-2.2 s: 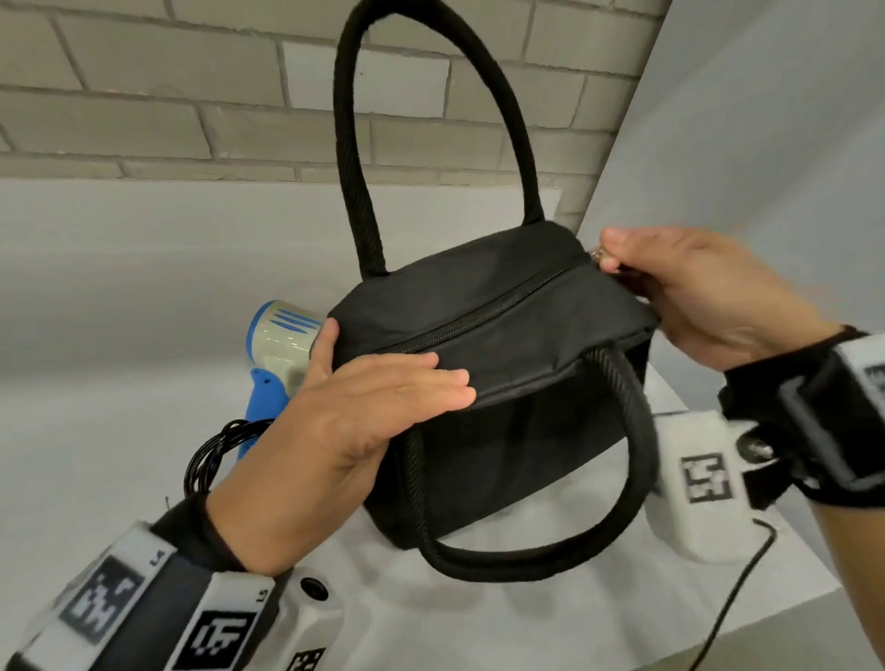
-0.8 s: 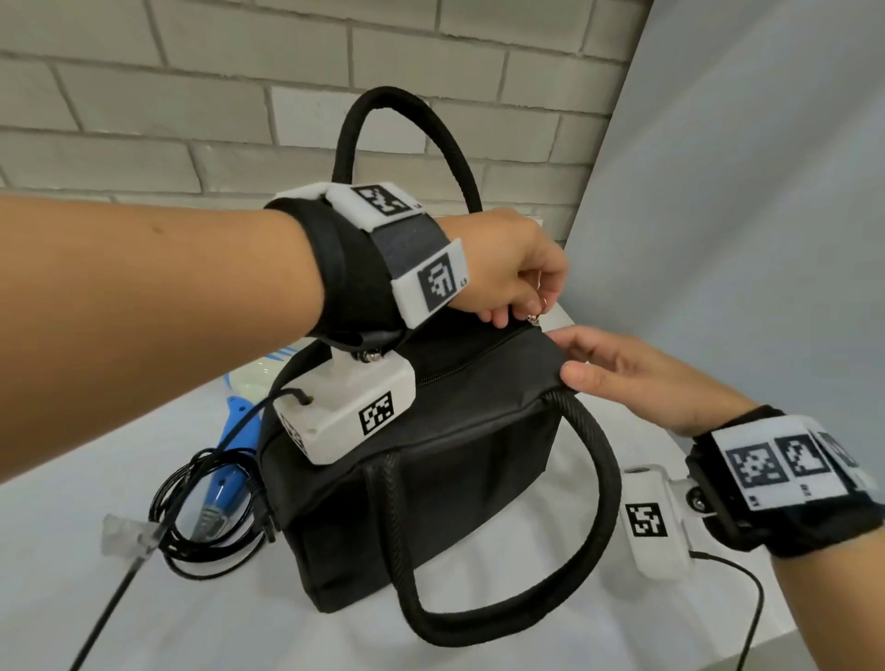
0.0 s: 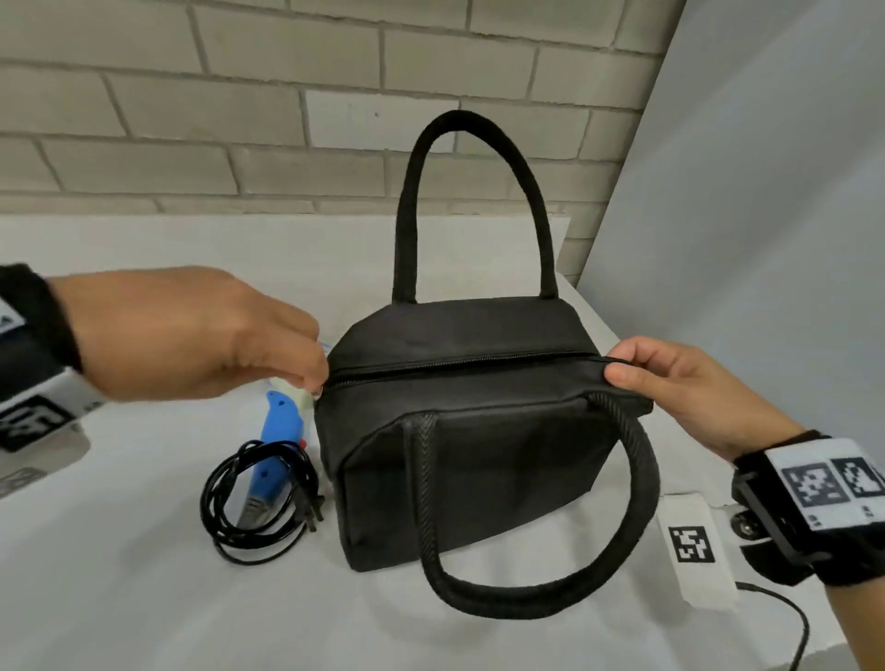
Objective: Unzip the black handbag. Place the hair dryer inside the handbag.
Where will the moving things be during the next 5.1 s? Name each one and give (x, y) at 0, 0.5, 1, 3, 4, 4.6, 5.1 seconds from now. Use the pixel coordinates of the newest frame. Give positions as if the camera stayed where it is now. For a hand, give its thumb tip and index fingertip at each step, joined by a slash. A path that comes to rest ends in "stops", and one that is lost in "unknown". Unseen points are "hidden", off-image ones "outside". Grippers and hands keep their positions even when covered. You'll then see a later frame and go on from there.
black handbag: (473, 426) (467, 423) (454, 425) (490, 398) stops
cream and blue hair dryer with coiled cord: (283, 408) (283, 408) (283, 408) hidden (359, 256) outside outside
right hand: (612, 382)/(602, 381) (619, 383)/(594, 383) (513, 444)/(485, 359) unknown

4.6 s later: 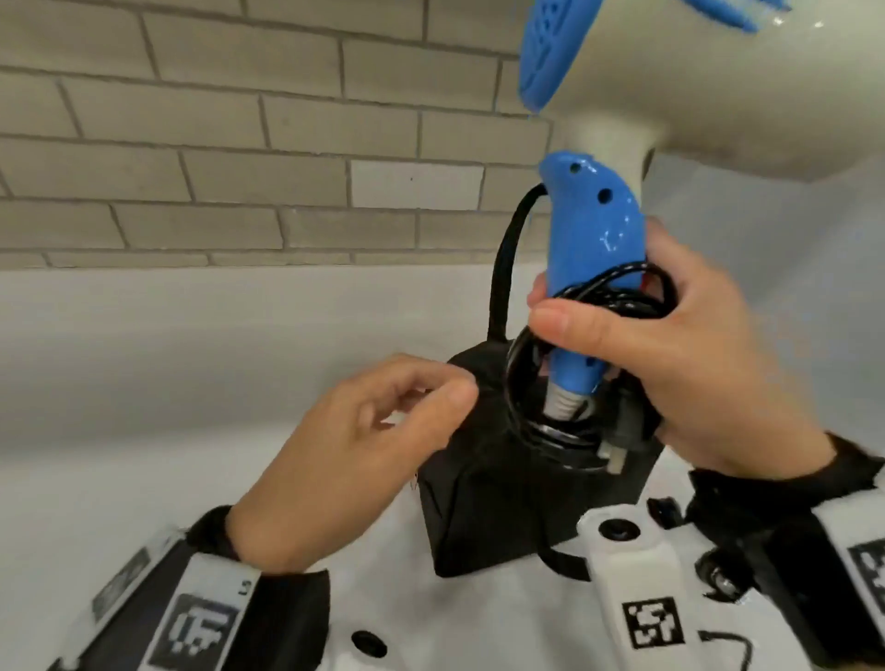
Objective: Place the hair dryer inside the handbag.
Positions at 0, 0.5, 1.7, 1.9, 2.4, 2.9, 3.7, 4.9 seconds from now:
black handbag: (512, 463) (543, 440) (522, 428) (523, 435) (506, 458) (492, 453) (516, 463) (535, 431)
cream and blue hair dryer with coiled cord: (650, 138) (757, 107) (646, 215) (683, 75) (480, 329) (463, 371) (466, 400) (526, 373)
left hand: (472, 400)/(500, 382) (529, 433)/(485, 416) (446, 290)/(484, 262) (442, 292)/(468, 258) (414, 306)/(423, 282) (406, 335)/(430, 244) (459, 333)/(490, 291) (526, 371)/(517, 378)
right hand: (519, 346)/(547, 255) (709, 215)/(728, 152) (592, 398)/(574, 332) (590, 304)/(588, 226) (497, 429)/(466, 353) (525, 454)/(484, 390) (504, 441)/(505, 433) (596, 381)/(582, 390)

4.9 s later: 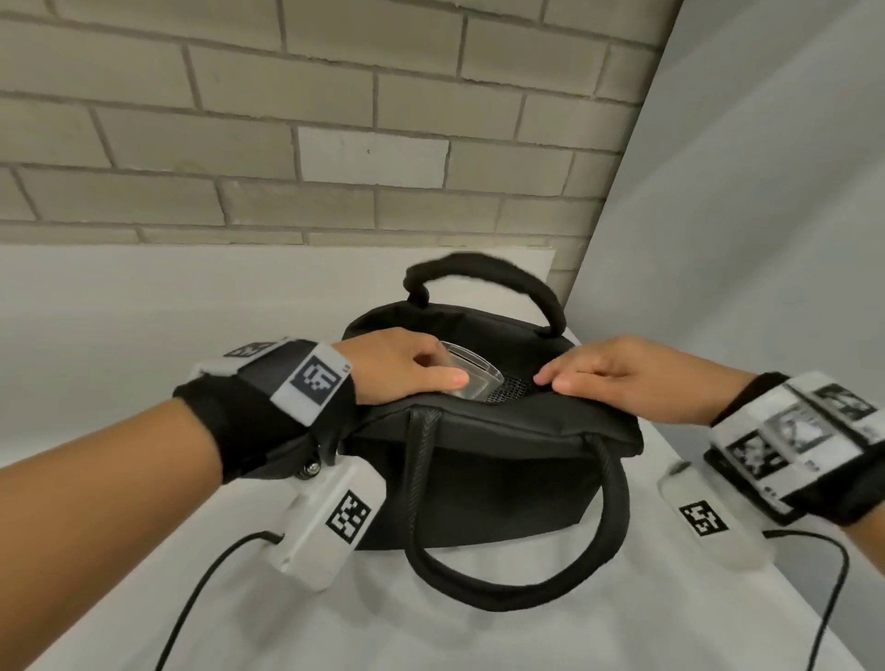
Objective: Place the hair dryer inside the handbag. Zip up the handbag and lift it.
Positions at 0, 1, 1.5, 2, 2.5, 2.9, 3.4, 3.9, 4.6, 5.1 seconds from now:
black handbag: (484, 436) (473, 430) (476, 423) (469, 422) (450, 430) (436, 436) (440, 423) (454, 424) (447, 434) (436, 442)
cream and blue hair dryer with coiled cord: (470, 376) (467, 370) (454, 366) hidden hidden hidden hidden hidden hidden hidden
left hand: (470, 374)/(464, 380) (470, 365)/(454, 352) (454, 328)/(446, 355) (361, 394)/(378, 366) (320, 439)/(326, 429) (322, 449)/(325, 461) (280, 429)/(268, 461) (313, 461)/(290, 477) (321, 442)/(326, 435) (343, 424)/(325, 404)
right hand: (547, 387)/(533, 395) (508, 315)/(533, 308) (519, 329)/(553, 330) (571, 384)/(575, 402) (570, 341)/(536, 323) (296, 476)/(306, 442) (272, 426)/(290, 428) (271, 421)/(289, 444) (313, 345)/(330, 363) (294, 356)/(316, 385)

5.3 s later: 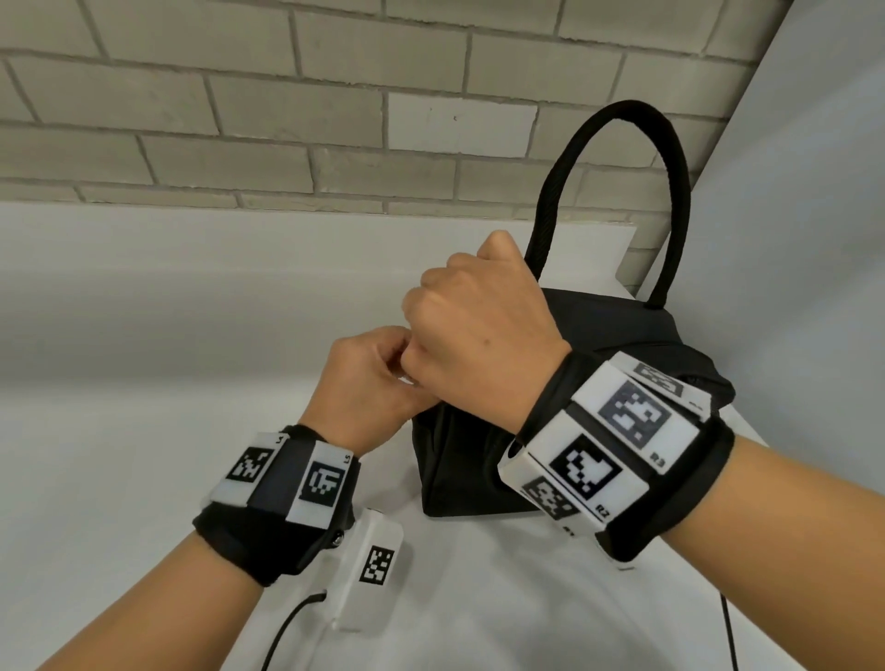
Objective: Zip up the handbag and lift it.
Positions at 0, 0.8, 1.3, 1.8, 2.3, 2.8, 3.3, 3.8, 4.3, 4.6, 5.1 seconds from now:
black handbag: (560, 401) (532, 391) (558, 396) (569, 403) (566, 408) (544, 405) (547, 389) (539, 400) (539, 392) (537, 395) (511, 398)
left hand: (439, 381)/(412, 388) (417, 371)/(426, 367) (585, 292)/(580, 259) (609, 328)/(595, 321) (605, 334)/(582, 326) (602, 306)/(587, 306) (583, 310)/(575, 307) (578, 332)/(562, 328) (574, 328)/(571, 323) (591, 319)/(588, 318) (566, 317)/(565, 321)
right hand: (415, 312)/(444, 339) (573, 262)/(595, 277) (633, 279)/(642, 293) (622, 300)/(622, 318) (617, 308)/(617, 324) (628, 275)/(633, 299) (695, 222)/(690, 224) (574, 313)/(570, 307) (591, 295)/(608, 308) (620, 286)/(643, 301) (630, 395)/(639, 401)

